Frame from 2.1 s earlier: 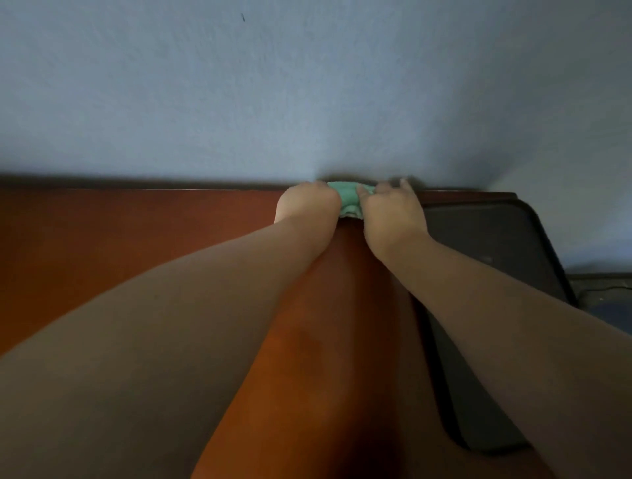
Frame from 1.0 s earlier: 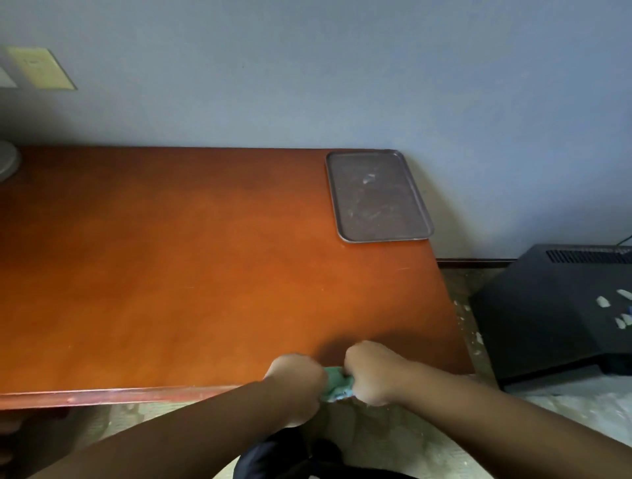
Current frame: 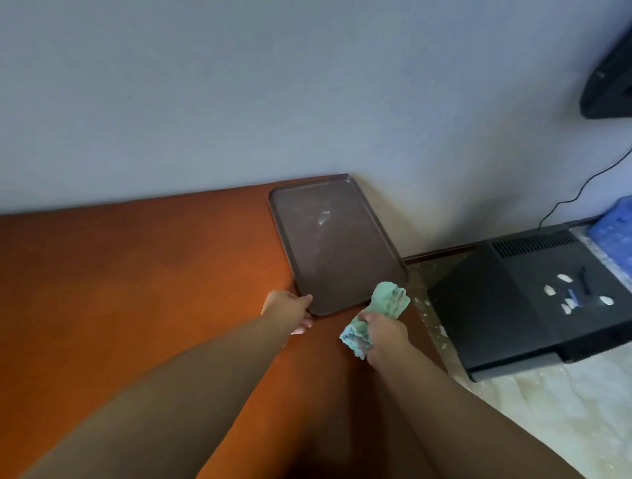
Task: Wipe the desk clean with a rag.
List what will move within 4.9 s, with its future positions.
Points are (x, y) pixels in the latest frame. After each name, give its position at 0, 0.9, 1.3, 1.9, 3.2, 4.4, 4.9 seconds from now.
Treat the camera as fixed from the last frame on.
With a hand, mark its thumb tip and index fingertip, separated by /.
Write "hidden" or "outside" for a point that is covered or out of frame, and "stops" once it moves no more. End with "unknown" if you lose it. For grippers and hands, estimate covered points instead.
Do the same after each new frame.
mint green rag: (376, 314) (298, 407) (232, 477) (323, 473) (302, 260) (333, 180) (367, 263)
brown rectangular tray: (335, 242) (192, 432) outside (68, 472) stops
left hand: (310, 296)/(308, 306) outside outside outside (284, 268)/(286, 241) (322, 186)/(326, 169) (352, 276)/(358, 247)
right hand: (355, 317)/(364, 323) (311, 426)/(311, 411) outside/(243, 471) (346, 471)/(317, 449) (312, 252)/(300, 245) (344, 175)/(337, 172) (373, 262)/(367, 250)

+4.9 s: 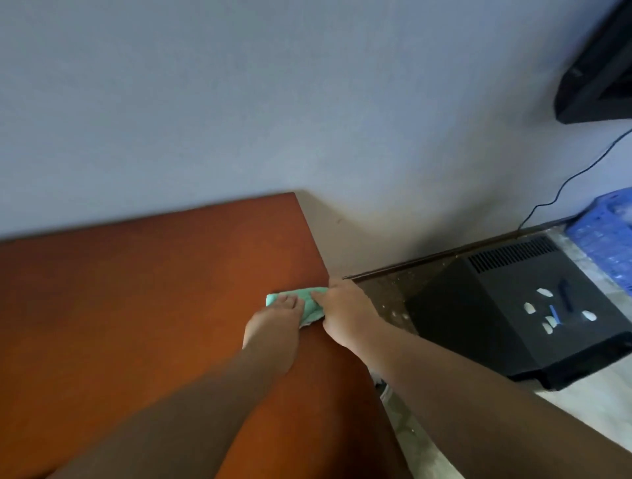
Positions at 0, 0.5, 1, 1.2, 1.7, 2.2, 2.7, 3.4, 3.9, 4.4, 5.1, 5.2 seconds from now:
mint green rag: (309, 305) outside outside outside (239, 441) (193, 225) (197, 260) outside (310, 447) outside outside outside
left hand: (290, 322)/(300, 284) outside outside outside (206, 467)/(225, 401) (167, 237)/(179, 214) (169, 282)/(183, 251) outside outside outside outside outside
right hand: (316, 305)/(310, 288) outside outside outside (269, 433)/(233, 416) (209, 221)/(186, 208) (205, 255)/(188, 241) outside (315, 477)/(327, 415) outside/(326, 478) outside outside

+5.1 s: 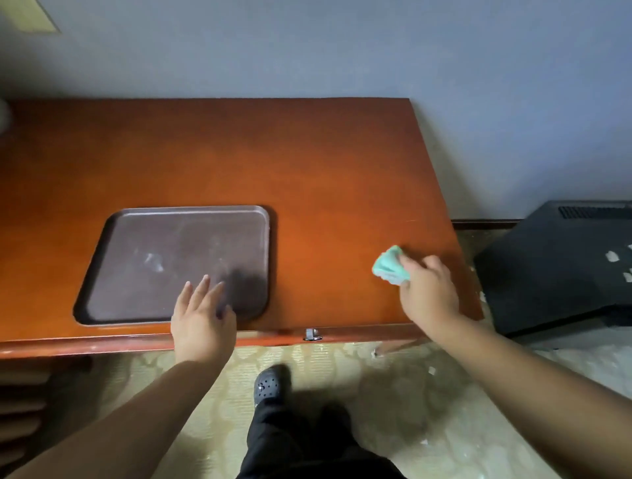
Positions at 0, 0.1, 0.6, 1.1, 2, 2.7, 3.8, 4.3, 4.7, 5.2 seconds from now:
mint green rag: (393, 268) (408, 265) (354, 275) (387, 199) (313, 117) (291, 115) (340, 105) (257, 99) (259, 96) (293, 103)
left hand: (224, 306)/(220, 286) (225, 324)/(220, 298) (270, 275)/(264, 254) (321, 185)/(307, 156) (308, 138)/(279, 128) (305, 125)/(275, 122) (185, 142)/(155, 129) (169, 132)/(143, 126) (183, 154)/(163, 157) (136, 148)/(99, 137)
right hand: (408, 277)/(402, 247) (413, 277)/(421, 249) (363, 283)/(353, 250) (382, 233)/(386, 201) (324, 122)/(311, 115) (298, 121)/(288, 111) (335, 114)/(351, 102) (258, 101)/(263, 92) (265, 97)/(267, 93) (293, 103)/(302, 96)

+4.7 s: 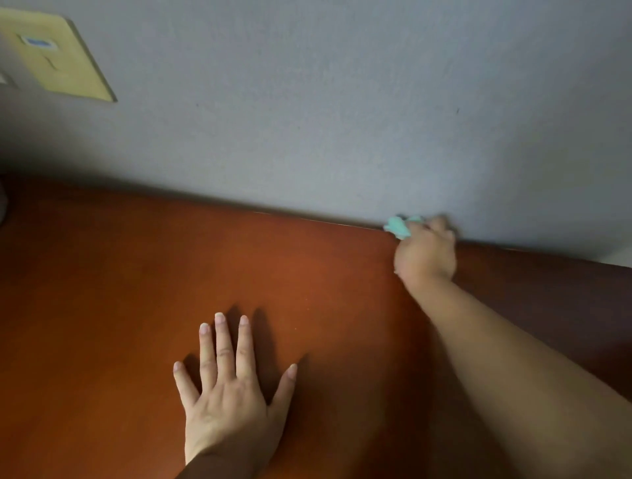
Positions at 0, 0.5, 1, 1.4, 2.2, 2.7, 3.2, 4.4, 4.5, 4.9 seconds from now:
mint green rag: (400, 228) (466, 261) (266, 265) (375, 293) (371, 254) (229, 268) (181, 207) (295, 306) (256, 283) (79, 300)
left hand: (289, 359)/(241, 330) (211, 362)/(142, 327) (197, 371)/(140, 325) (195, 374)/(152, 329) (76, 349)/(58, 306) (67, 350)/(55, 317) (70, 349)/(56, 309) (45, 347)/(27, 288) (45, 344)/(20, 288) outside
right hand: (416, 236)/(412, 223) (473, 267)/(481, 250) (283, 257)/(260, 261) (369, 313)/(392, 287) (361, 272)/(384, 268) (237, 278)/(238, 260) (182, 216)/(191, 201) (282, 328)/(316, 303) (243, 302)/(274, 275) (81, 310)/(103, 279)

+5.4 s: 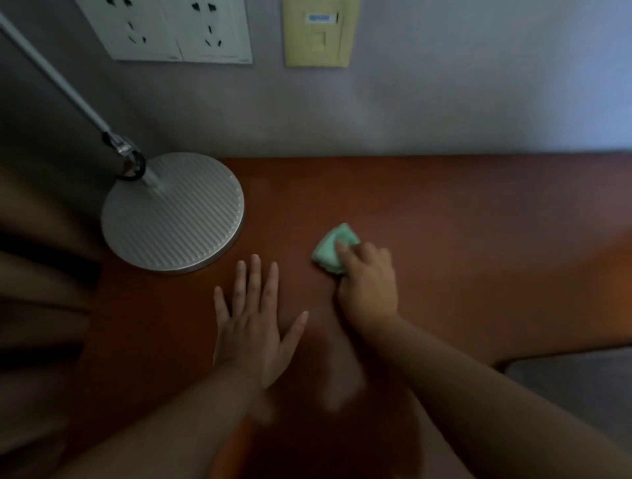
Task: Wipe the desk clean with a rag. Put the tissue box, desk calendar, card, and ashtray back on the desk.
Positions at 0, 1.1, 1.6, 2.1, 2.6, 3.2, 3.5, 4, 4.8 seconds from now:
mint green rag: (334, 250) (327, 409) outside outside (279, 459) outside outside outside outside
left hand: (300, 305)/(267, 265) outside/(147, 474) outside outside outside outside outside outside outside
right hand: (349, 271)/(340, 248) (355, 399)/(333, 366) outside outside/(257, 449) (296, 464)/(299, 407) outside outside outside outside

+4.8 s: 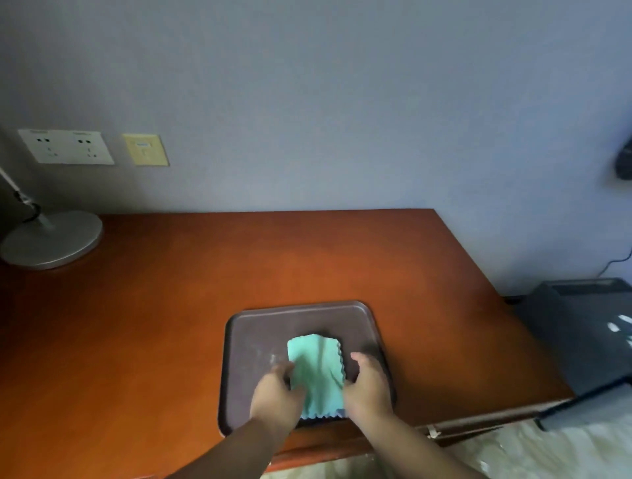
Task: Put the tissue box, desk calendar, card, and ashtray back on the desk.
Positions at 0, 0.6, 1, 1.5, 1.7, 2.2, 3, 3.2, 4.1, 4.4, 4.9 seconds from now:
mint green rag: (318, 375) (328, 390) (328, 390) (328, 390) (328, 390) (328, 390) (328, 390) (328, 390) hidden hidden hidden
dark blue tissue box: hidden outside outside outside outside outside (202, 452) (339, 353) (377, 258) (369, 243) (359, 227)
left hand: (296, 388)/(302, 371) outside outside unknown
right hand: (346, 376)/(351, 350) outside/(94, 459) outside outside outside outside outside/(341, 446) (455, 384)/(453, 350) (429, 256)/(431, 248) (416, 236)/(418, 229) (404, 219)/(409, 213)

